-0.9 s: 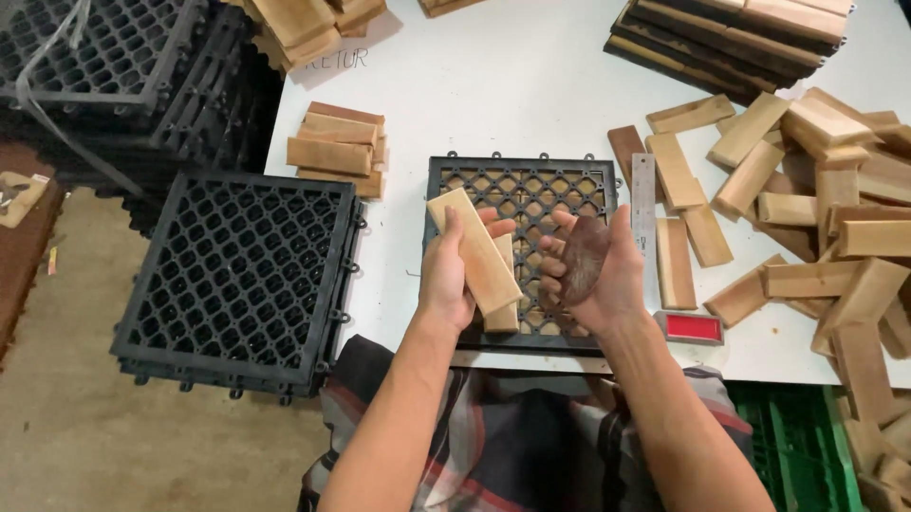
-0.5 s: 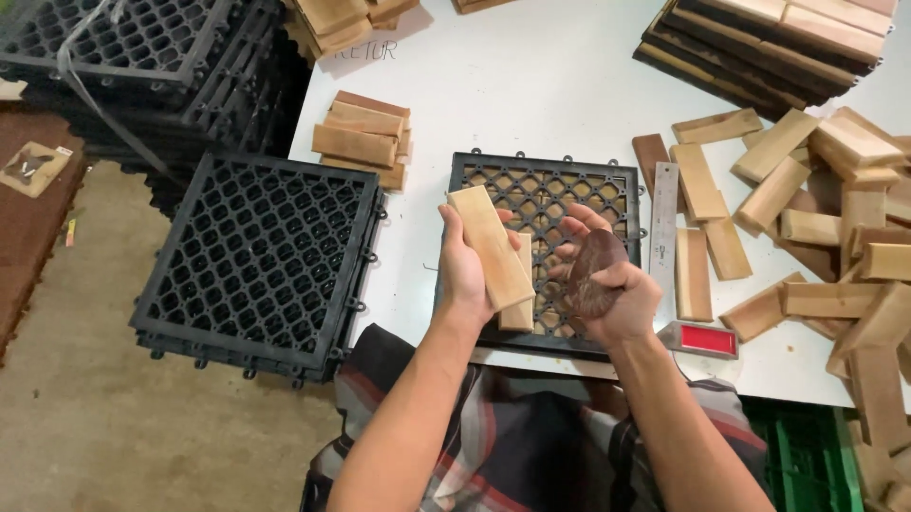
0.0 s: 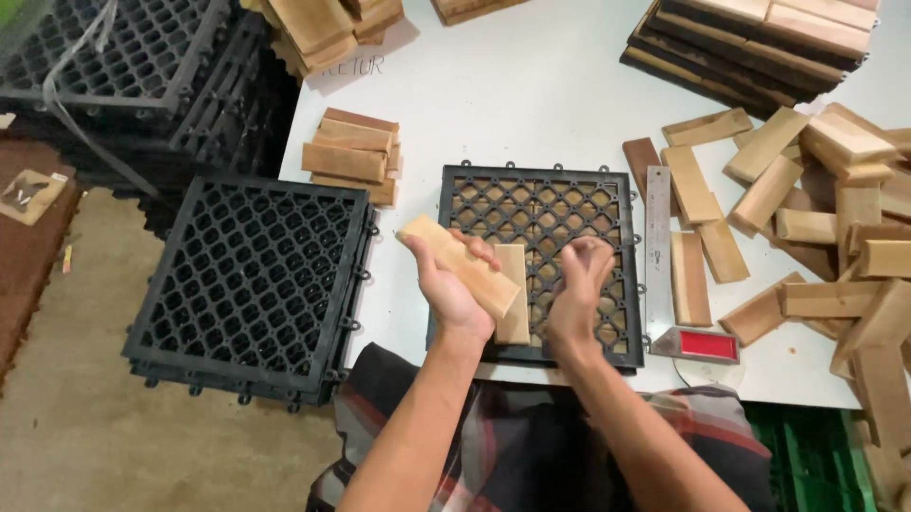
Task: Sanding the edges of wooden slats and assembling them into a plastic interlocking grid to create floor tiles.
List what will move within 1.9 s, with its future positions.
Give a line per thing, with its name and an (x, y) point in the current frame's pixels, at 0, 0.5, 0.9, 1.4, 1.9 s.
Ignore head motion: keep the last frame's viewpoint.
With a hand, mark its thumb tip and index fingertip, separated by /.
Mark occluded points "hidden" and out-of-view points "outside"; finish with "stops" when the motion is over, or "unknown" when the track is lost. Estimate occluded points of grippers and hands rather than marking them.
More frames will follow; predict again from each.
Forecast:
light wooden slat: (458, 266) (493, 261) (519, 244) (556, 234) (572, 257)
round sandpaper disc: (584, 270) (639, 258) (665, 320) stops
left hand: (398, 243)/(459, 239) (434, 208)/(516, 229) (500, 218)/(502, 202) (523, 247)/(499, 192) (538, 269)/(530, 236)
right hand: (569, 247)/(570, 247) (616, 276)/(640, 245) (518, 305)/(543, 244) (590, 264)/(616, 214) (611, 287)/(620, 245)

